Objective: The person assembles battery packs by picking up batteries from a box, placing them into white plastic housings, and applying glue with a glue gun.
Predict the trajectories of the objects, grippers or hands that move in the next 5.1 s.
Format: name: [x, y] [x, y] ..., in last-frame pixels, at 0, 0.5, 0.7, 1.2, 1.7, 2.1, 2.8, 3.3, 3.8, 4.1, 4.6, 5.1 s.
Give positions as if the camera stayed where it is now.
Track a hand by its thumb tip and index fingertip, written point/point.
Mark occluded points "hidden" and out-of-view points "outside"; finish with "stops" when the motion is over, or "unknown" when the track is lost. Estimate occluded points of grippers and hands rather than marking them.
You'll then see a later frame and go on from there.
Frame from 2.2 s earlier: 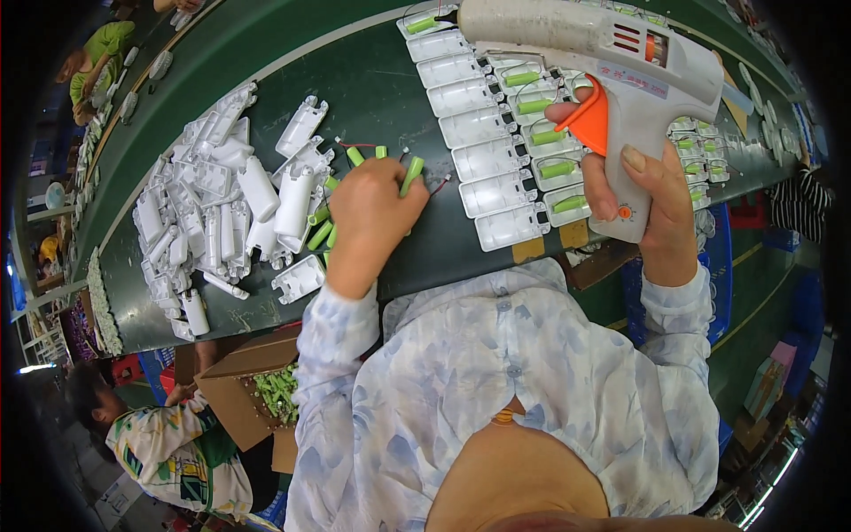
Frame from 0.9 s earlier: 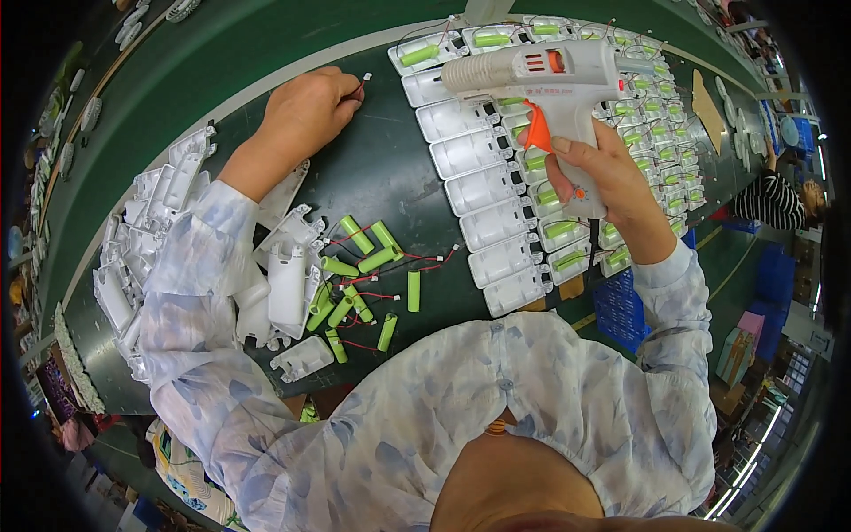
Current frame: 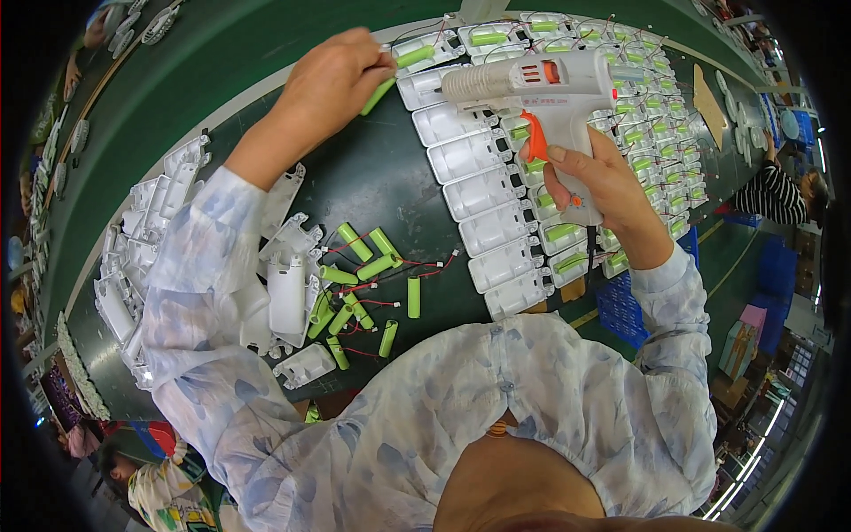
white glue gun with orange trigger: [553, 100] [570, 113] [571, 113] [564, 95] [569, 107] [576, 111] [573, 140] [570, 139] [567, 141] [559, 144] [574, 147] [585, 158]
green battery with wires: [378, 94] [400, 90] [409, 89] [432, 86] stops
green battery with wires: [386, 246] [386, 246] [386, 246] [386, 246] [387, 230] [393, 257] [335, 164] [329, 142] [334, 108] hidden hidden hidden
green battery with wires: [355, 242] [355, 242] [355, 242] [355, 242] hidden hidden [351, 200] [353, 208] stops
green battery with wires: [375, 267] [375, 267] [375, 267] [375, 267] hidden hidden [348, 172] [388, 207] stops
left hand: [379, 73]/[375, 69] [453, 79]/[449, 71] [464, 74]/[464, 66] [392, 159]/[381, 151] [384, 268]/[372, 262] [377, 266]/[375, 257] [337, 138]/[342, 134] [326, 113]/[332, 110] [361, 107]/[345, 78] [337, 110]/[331, 96] [335, 89]/[335, 80] [462, 104]/[463, 98]
right hand: [550, 146]/[534, 147] [568, 163]/[544, 150] [566, 165]/[542, 153] [554, 142]/[538, 142] [562, 155]/[538, 156] [569, 162]/[548, 161] [568, 190]/[550, 180] [568, 189]/[548, 180] [564, 194]/[546, 184] [555, 196]/[539, 188] [569, 194]/[554, 195] [582, 209]/[553, 197]

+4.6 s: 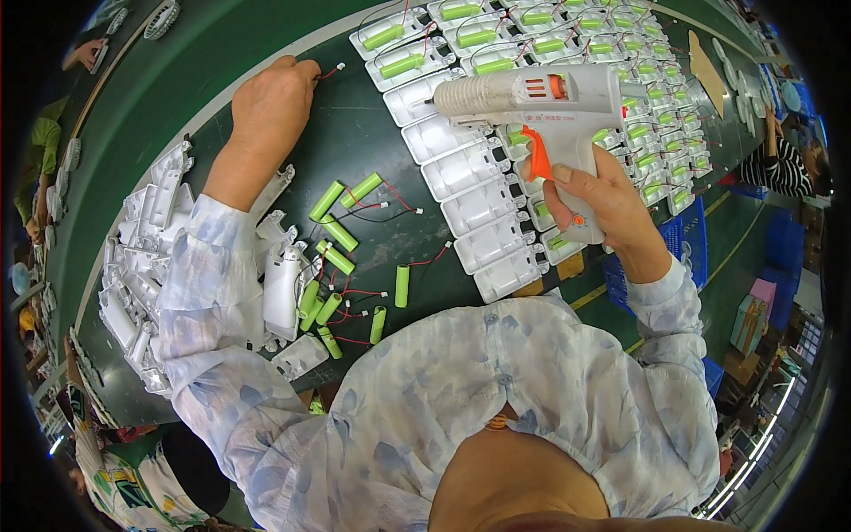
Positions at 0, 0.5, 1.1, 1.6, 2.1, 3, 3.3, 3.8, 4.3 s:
white glue gun with orange trigger: [556, 114] [569, 126] [570, 122] [566, 114] [572, 124] [571, 161] [577, 160] [582, 173] [585, 175]
green battery with wires: [326, 201] [326, 201] [326, 201] [329, 198] [332, 197] [321, 205] [371, 161] hidden hidden
left hand: [307, 81]/[307, 73] [436, 81]/[436, 75] [413, 79]/[412, 67] [335, 209]/[343, 181] [317, 213]/[329, 183] [315, 190]/[326, 181] [363, 144]/[368, 135] [453, 116]/[454, 115] [450, 121]/[450, 118]
right hand: [554, 165]/[539, 167] [569, 180]/[538, 169] [567, 172]/[540, 163] [558, 164]/[531, 159] [566, 176]/[541, 168] [569, 215]/[548, 211] [576, 215]/[548, 198] [579, 221]/[556, 209] [579, 225]/[558, 213]

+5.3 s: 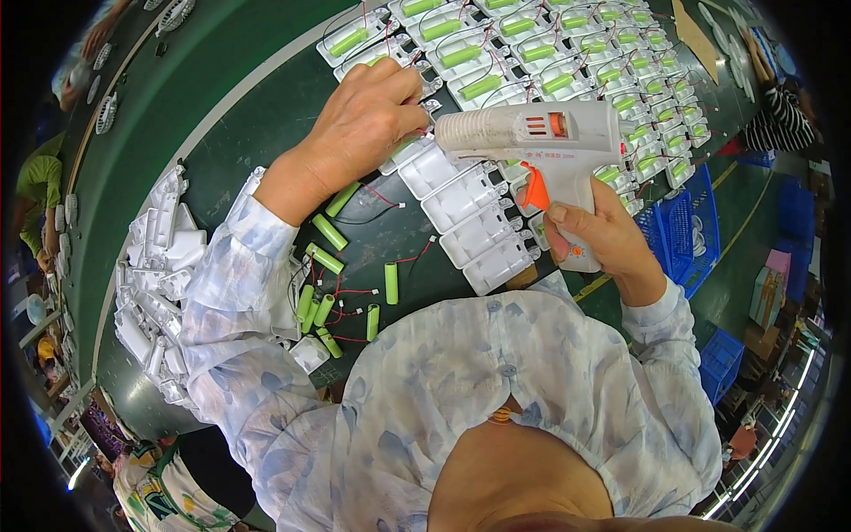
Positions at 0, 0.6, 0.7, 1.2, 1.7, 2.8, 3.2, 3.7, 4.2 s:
white glue gun with orange trigger: [555, 150] [547, 150] [543, 147] [551, 160] [546, 162] [571, 195] [575, 199] [571, 188] [575, 195]
green battery with wires: [342, 198] hidden hidden hidden [356, 186] [418, 169] [438, 165] stops
left hand: [413, 129]/[415, 126] [349, 227]/[355, 187] [353, 230]/[363, 187] [347, 203]/[350, 200] [350, 160]/[352, 155] [442, 149]/[444, 148] [434, 150]/[441, 145] [402, 294]/[393, 257] [388, 265]/[385, 260]
right hand: [550, 204]/[535, 196] [543, 207]/[525, 196] [539, 201]/[520, 188] [545, 216]/[529, 209] [547, 216]/[526, 206] [567, 249]/[553, 236] [570, 253]/[546, 235] [563, 239]/[545, 228] [569, 246]/[551, 235]

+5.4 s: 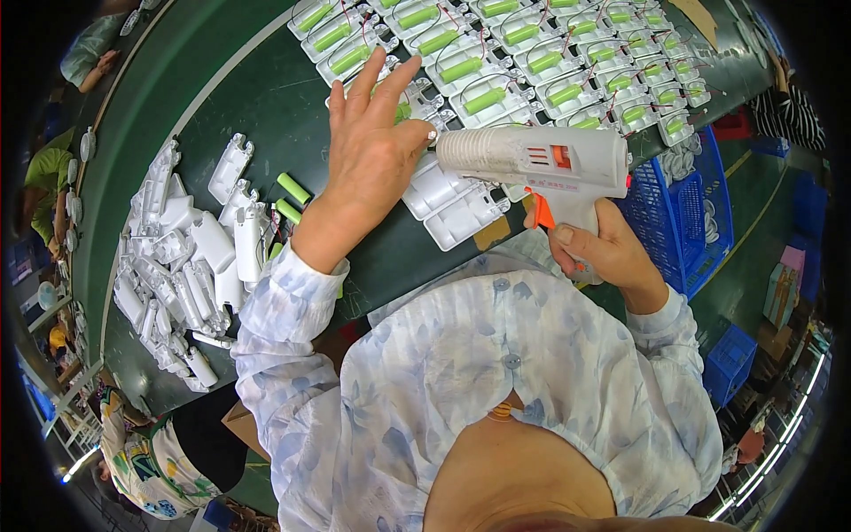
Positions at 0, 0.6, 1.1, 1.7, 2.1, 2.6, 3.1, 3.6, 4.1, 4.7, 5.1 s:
white glue gun with orange trigger: [556, 176] [560, 174] [560, 179] [547, 176] [570, 168] [564, 210] [564, 209] [570, 218] [574, 218] [570, 210] [562, 211]
green battery with wires: [289, 211] [289, 211] [297, 214] [306, 217] [238, 246] [302, 224] [371, 205] [435, 190] stops
green battery with wires: [294, 188] [294, 188] [294, 188] [294, 188] [294, 188] [294, 188] [294, 188] [294, 188] [294, 188] [301, 205] [308, 203]
left hand: [420, 138]/[423, 134] [390, 137]/[407, 119] [292, 197]/[281, 193] [320, 202]/[303, 204] [245, 242]/[240, 232] [361, 234]/[364, 221] [362, 226]/[363, 217] [431, 173]/[438, 163] [430, 173]/[443, 159] [318, 214]/[303, 215] [321, 206]/[308, 209]
right hand: [558, 232]/[536, 213] [559, 229]/[536, 208] [556, 232]/[540, 220] [546, 233]/[525, 206] [567, 226]/[540, 199] [567, 265]/[542, 234] [565, 260]/[548, 250] [569, 272]/[547, 247] [572, 266]/[551, 236] [566, 262]/[550, 246] [569, 257]/[550, 235]

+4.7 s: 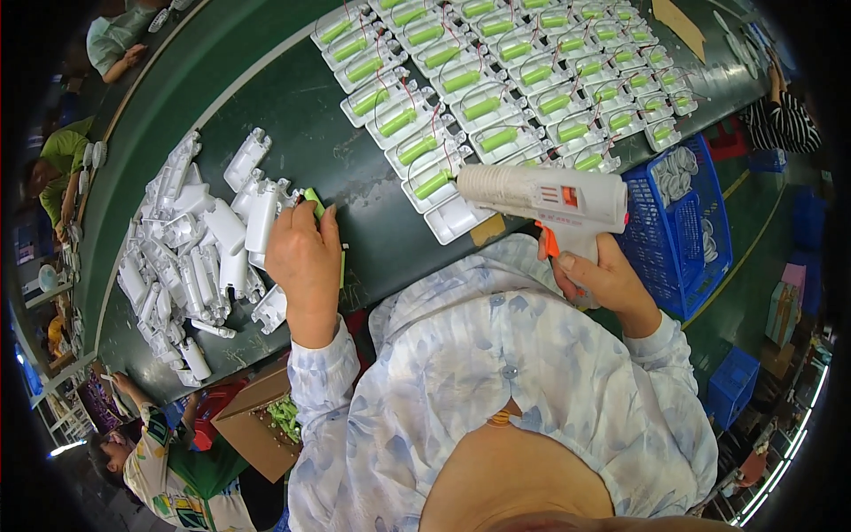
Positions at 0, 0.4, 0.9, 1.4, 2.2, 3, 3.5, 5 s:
white glue gun with orange trigger: [564, 210] [557, 211] [544, 205] [576, 215] [570, 238] [581, 248] [583, 247] [545, 185]
green battery with wires: [314, 201] [320, 201] [280, 209] [377, 213] hidden hidden [459, 216] [459, 216]
left hand: [328, 211]/[315, 211] [331, 206]/[319, 207] [279, 212]/[252, 208] [377, 224]/[367, 209] [385, 237]/[386, 225] [458, 205]/[470, 199] [440, 241]/[439, 223] [287, 241]/[261, 226]
right hand: [562, 258]/[546, 246] [564, 254]/[546, 236] [553, 253]/[531, 242] [577, 264]/[551, 243] [573, 283]/[560, 273] [584, 299]/[564, 256] [579, 296]/[566, 249] [567, 244]/[516, 211]

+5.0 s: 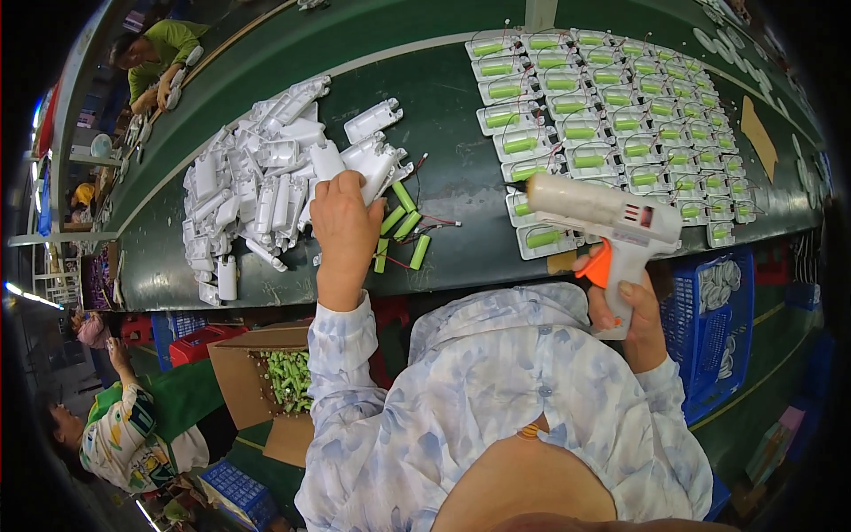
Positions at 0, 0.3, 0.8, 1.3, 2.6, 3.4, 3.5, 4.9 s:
white glue gun with orange trigger: [622, 233] [613, 225] [624, 228] [619, 219] [549, 199] [521, 190] [522, 190] [540, 196]
green battery with wires: [403, 197] [403, 197] [403, 197] [403, 197] hidden hidden hidden [424, 183]
white plastic housing: [372, 173] [370, 167] [459, 168] [481, 206] [454, 209] stops
white plastic housing: hidden [385, 167] [465, 181] [437, 185] stops
left hand: [376, 204]/[360, 180] [378, 193]/[359, 175] [455, 196]/[442, 164] [477, 233]/[482, 221] [387, 208]/[377, 187] [393, 232]/[400, 223] [393, 233]/[400, 224] [416, 179]/[418, 168]
right hand: [627, 285]/[591, 249] [616, 279]/[579, 244] [621, 277]/[589, 244] [618, 269]/[587, 235] [551, 251]/[531, 229] [520, 237]/[516, 239] [521, 238]/[516, 240] [535, 240]/[524, 241]

